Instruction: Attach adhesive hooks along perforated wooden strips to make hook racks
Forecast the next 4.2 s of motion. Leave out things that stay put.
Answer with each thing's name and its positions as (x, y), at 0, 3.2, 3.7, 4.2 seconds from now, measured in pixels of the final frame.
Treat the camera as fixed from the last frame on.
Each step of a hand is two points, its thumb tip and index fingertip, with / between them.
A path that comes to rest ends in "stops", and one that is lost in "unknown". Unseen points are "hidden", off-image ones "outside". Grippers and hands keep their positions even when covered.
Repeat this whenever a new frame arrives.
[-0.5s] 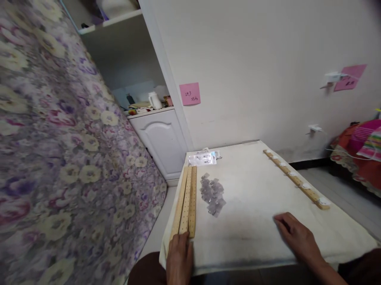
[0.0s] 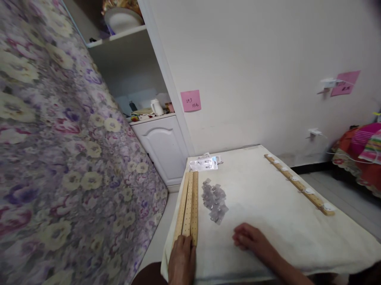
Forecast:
perforated wooden strip: (195, 207) (248, 225) stops
left hand: (192, 246)/(194, 241) (206, 232)/(202, 224) (206, 233)/(203, 227) (205, 235)/(204, 228)
right hand: (239, 237)/(237, 235) (300, 222)/(300, 213) (302, 221)/(302, 215) unknown

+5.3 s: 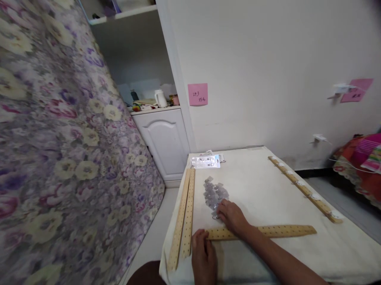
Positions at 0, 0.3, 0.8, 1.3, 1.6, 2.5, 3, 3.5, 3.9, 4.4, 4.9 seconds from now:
clear adhesive hook: (217, 214) (227, 202) (231, 201) (234, 237) (236, 258) (244, 265) (242, 265) (218, 243) (210, 235) (210, 233) (207, 236)
left hand: (207, 242)/(208, 234) (207, 242)/(209, 235) (209, 242)/(211, 235) (216, 242)/(215, 234) (224, 243)/(217, 232) (225, 250)/(219, 238) (223, 250)/(218, 240) (208, 254)/(207, 242) (208, 257)/(211, 241) (210, 261)/(212, 241) (209, 263)/(212, 241)
right hand: (223, 215)/(219, 216) (234, 200)/(234, 203) (235, 197)/(233, 200) (225, 222)/(227, 228) (226, 232)/(227, 238) (229, 243)/(224, 239) (229, 238)/(223, 235) (216, 223)/(212, 224) (216, 223)/(211, 223) (216, 223)/(212, 224) (212, 230)/(211, 225)

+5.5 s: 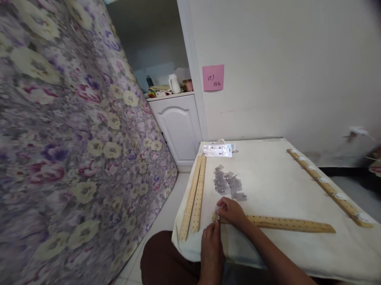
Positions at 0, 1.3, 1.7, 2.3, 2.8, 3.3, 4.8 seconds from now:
perforated wooden strip: (271, 222) (271, 222) (271, 223) (268, 221) (259, 218) stops
clear adhesive hook: (218, 216) (218, 220) (213, 205) stops
clear adhesive hook: (241, 196) (241, 196) (241, 196) (241, 196) (241, 196) (241, 195) (235, 234)
left hand: (214, 241)/(219, 222) (213, 241)/(218, 221) (213, 241)/(217, 223) (214, 240)/(218, 225) (213, 239)/(218, 225) (213, 238)/(219, 226) (231, 233)/(230, 229)
right hand: (219, 212)/(219, 207) (220, 211)/(219, 206) (248, 216)/(246, 210) (264, 224)/(258, 217) (255, 219)/(251, 211) (249, 196)/(245, 195) (239, 227)/(231, 225)

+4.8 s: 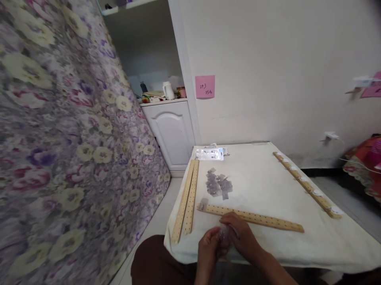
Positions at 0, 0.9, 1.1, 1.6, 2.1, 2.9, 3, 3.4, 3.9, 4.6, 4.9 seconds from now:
clear adhesive hook: (224, 232) (215, 214) (215, 210) (215, 207) stops
left hand: (221, 232)/(221, 229) (214, 218)/(212, 215) (213, 219)/(209, 214) (214, 220)/(212, 214) (215, 222)/(213, 213) (213, 227)/(214, 212) stops
right hand: (229, 225)/(221, 224) (220, 206)/(218, 206) (218, 203)/(215, 204) (219, 201)/(216, 202) (219, 201)/(216, 202) (220, 201)/(216, 202) (220, 201)/(216, 202) (220, 201)/(217, 202) (219, 203)/(216, 202) (217, 205)/(216, 202) (217, 206)/(216, 202)

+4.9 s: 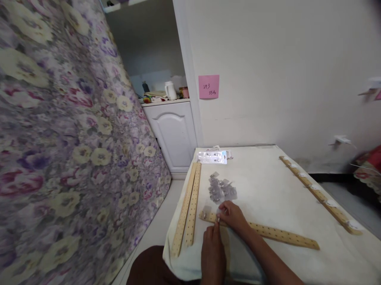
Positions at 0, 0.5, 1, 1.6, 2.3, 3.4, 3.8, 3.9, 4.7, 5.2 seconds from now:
clear adhesive hook: hidden hidden hidden hidden (229, 204) (230, 204) (230, 204) (230, 204) (242, 233) (243, 236)
left hand: (216, 241)/(218, 223) (215, 231)/(218, 220) (215, 232)/(218, 219) (216, 232)/(219, 221) (213, 233)/(217, 224) (215, 231)/(219, 231) (215, 232)/(220, 231) (216, 232)/(220, 231) (240, 235)/(241, 242) (240, 236)/(241, 240)
right hand: (221, 215)/(220, 211) (221, 214)/(221, 210) (222, 214)/(220, 209) (221, 214)/(220, 210) (236, 219)/(234, 215) (237, 210)/(237, 211) (236, 207)/(237, 211) (238, 209)/(238, 213) (253, 233)/(247, 230) (255, 231)/(245, 233)

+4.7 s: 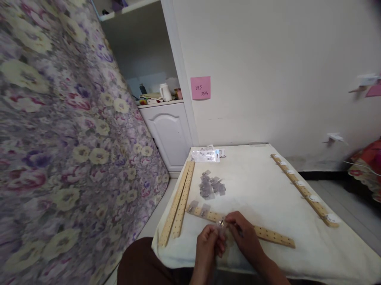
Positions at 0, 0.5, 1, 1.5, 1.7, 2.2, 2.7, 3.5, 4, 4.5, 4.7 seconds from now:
clear adhesive hook: (222, 226) (223, 229) (223, 228) (218, 216) stops
left hand: (220, 228)/(221, 234) (220, 229)/(222, 233) (220, 227)/(224, 231) (213, 232)/(217, 227) (212, 233)/(217, 224) (212, 240)/(217, 222) stops
right hand: (232, 226)/(227, 223) (233, 224)/(225, 226) (228, 220)/(226, 218) (221, 210)/(219, 211) (220, 210)/(218, 211) (222, 209)/(219, 210) (222, 209)/(220, 210) (222, 209)/(220, 210) (220, 210)/(220, 211) (218, 214)/(219, 210) (218, 213)/(219, 210)

